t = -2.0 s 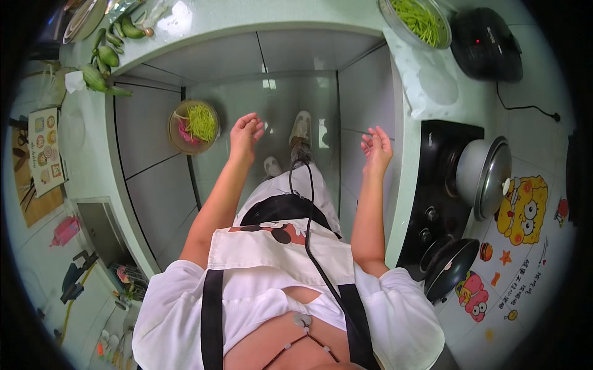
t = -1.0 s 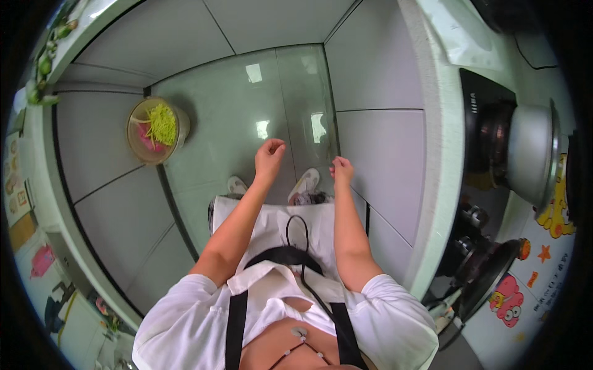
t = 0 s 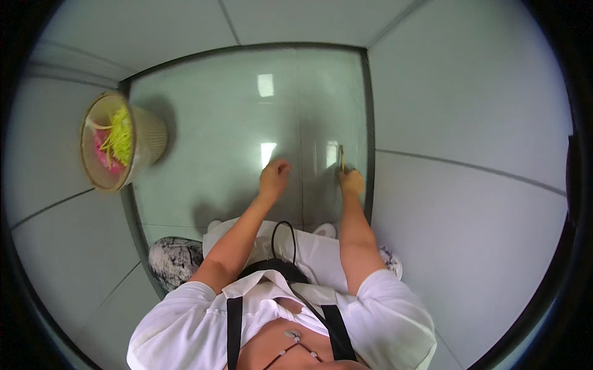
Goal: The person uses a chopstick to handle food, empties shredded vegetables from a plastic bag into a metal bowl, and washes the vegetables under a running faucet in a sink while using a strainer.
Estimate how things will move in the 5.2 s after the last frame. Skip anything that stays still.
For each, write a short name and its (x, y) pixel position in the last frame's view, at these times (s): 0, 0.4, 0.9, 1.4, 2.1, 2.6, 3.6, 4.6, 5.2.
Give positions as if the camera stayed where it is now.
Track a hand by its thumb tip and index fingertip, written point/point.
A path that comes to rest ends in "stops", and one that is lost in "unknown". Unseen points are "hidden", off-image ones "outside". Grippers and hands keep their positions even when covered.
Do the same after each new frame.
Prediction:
wooden chopstick: (342, 168) (309, 147) hidden hidden hidden hidden hidden hidden hidden
left hand: (289, 170)/(288, 168) (237, 148)/(240, 145) unknown
right hand: (342, 173)/(349, 177) (312, 150)/(316, 147) unknown

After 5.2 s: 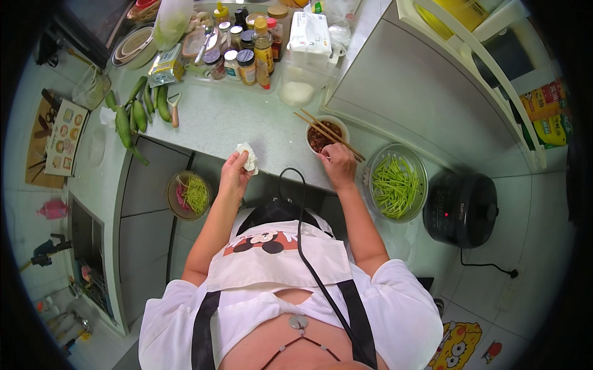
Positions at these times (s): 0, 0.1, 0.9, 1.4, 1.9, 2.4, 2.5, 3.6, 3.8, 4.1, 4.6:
crumpled white tissue: (247, 157) (248, 157) (246, 156) (256, 151) (302, 145) (267, 123) (250, 120) (193, 179) (177, 199) stops
left hand: (244, 152)/(246, 150) (245, 152)/(246, 150) (234, 153)/(238, 149) (225, 146)/(228, 144) (189, 126)/(181, 115) (173, 124)/(168, 119) (173, 123)/(168, 119) (115, 188)/(114, 184) (112, 191)/(112, 188) (125, 162)/(125, 158) (209, 142)/(213, 137)
right hand: (320, 157)/(326, 155) (320, 159)/(326, 156) (328, 153)/(332, 150) (236, 154)/(235, 144) (278, 139)/(283, 136) (230, 120)/(233, 115) (216, 117)/(217, 112) (147, 177)/(145, 174) (139, 178)/(137, 175) (158, 153)/(158, 150) (258, 189)/(261, 185)

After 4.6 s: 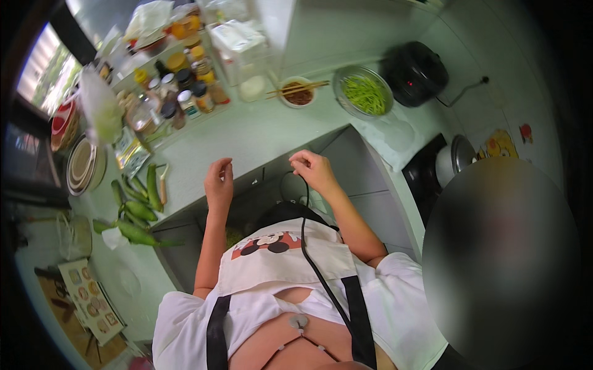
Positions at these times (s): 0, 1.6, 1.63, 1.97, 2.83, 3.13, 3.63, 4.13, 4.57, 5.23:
metal strainer bowl of shredded greens: (363, 92) (364, 119) (362, 126) (257, 212) (174, 318) (170, 318) stops
left hand: (229, 165)/(229, 160) (264, 226)/(262, 223) (264, 231)/(261, 227) (236, 278)/(235, 274) (213, 325)/(207, 330) (207, 326)/(201, 329) (195, 329)/(190, 327) (185, 325)/(181, 322) (161, 309)/(157, 306) (133, 251)/(130, 248)
right hand: (296, 162)/(294, 160) (374, 146)/(382, 144) (372, 152)/(380, 149) (307, 221)/(309, 213) (192, 296)/(184, 294) (189, 297)/(178, 296) (188, 287)/(179, 284) (174, 278)/(168, 274) (141, 210)/(137, 207) (108, 118)/(109, 103)

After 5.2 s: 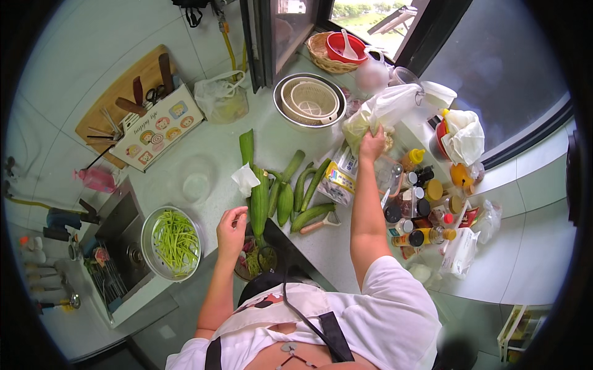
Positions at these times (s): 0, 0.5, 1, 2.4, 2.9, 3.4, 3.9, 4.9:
translucent drawstring plastic bag: (382, 115) (399, 134) (368, 248) (368, 281) (364, 286) (366, 296) (365, 294) (371, 301)
bunch of shredded green vegetables: (362, 132) (383, 150) (350, 266) (365, 289) (361, 296) (359, 305) (360, 301) (370, 285)
left hand: (243, 216)/(244, 209) (236, 226)/(239, 219) (269, 267)/(273, 262) (374, 260)/(372, 254) (350, 251)/(349, 248) (355, 271)/(371, 268) (357, 273)/(364, 272) (346, 288)/(357, 289)
right hand: (367, 126)/(381, 121) (425, 165)/(431, 151) (364, 277)/(367, 275) (386, 255)/(385, 257) (397, 277)/(402, 279) (405, 286)/(414, 283) (383, 289)/(380, 283) (399, 305)/(401, 299)

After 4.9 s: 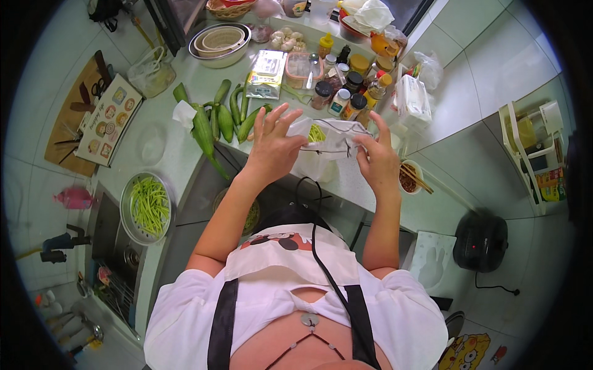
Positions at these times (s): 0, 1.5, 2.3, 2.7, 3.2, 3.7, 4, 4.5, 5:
translucent drawstring plastic bag: (324, 148) (316, 142) (193, 191) (139, 194) (135, 190) (138, 212) (148, 205) (155, 208) (133, 200)
bunch of shredded green vegetables: (318, 139) (313, 140) (221, 184) (147, 171) (143, 171) (139, 210) (148, 199) (159, 203) (141, 205)
left hand: (294, 149)/(303, 142) (284, 163)/(282, 156) (146, 216)/(145, 206) (130, 230)/(131, 221) (137, 219)/(137, 213) (122, 209)/(121, 205) (120, 207)/(123, 201) (134, 208)/(136, 203) (105, 209)/(108, 205)
right hand: (363, 150)/(360, 141) (329, 145)/(328, 147) (235, 149)/(234, 149) (130, 162)/(134, 157) (120, 160)/(121, 156) (138, 211)/(136, 209) (144, 187)/(139, 174) (163, 178)/(161, 165) (145, 165)/(151, 167)

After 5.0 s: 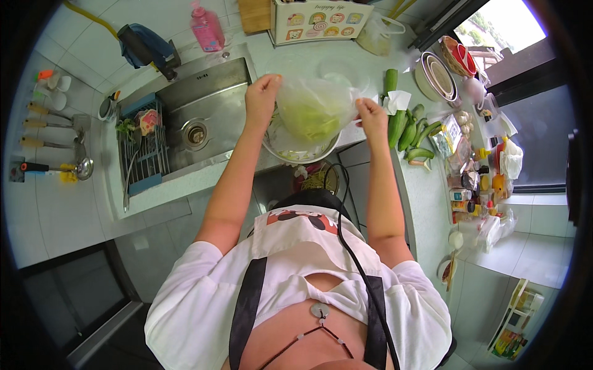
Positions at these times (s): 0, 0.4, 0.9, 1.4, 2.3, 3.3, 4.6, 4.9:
translucent drawstring plastic bag: (314, 108) (317, 84) (326, 72) (322, 101) (334, 58) (362, 71) (361, 62) (357, 60)
bunch of shredded green vegetables: (312, 118) (314, 95) (309, 109) (302, 129) (308, 125) (303, 128) stops
left hand: (278, 80)/(280, 81) (265, 47)/(270, 50) (267, 26)/(273, 31) (275, 125)/(267, 103) (290, 97)/(293, 93) (289, 125)/(277, 104) (299, 117)/(290, 93) (293, 111)/(278, 86)
right hand: (358, 102)/(355, 106) (379, 73)/(373, 76) (394, 62)/(385, 65) (337, 142)/(350, 116) (354, 94)/(349, 102) (356, 102)/(349, 102) (359, 90)/(350, 88) (353, 89)/(345, 87)

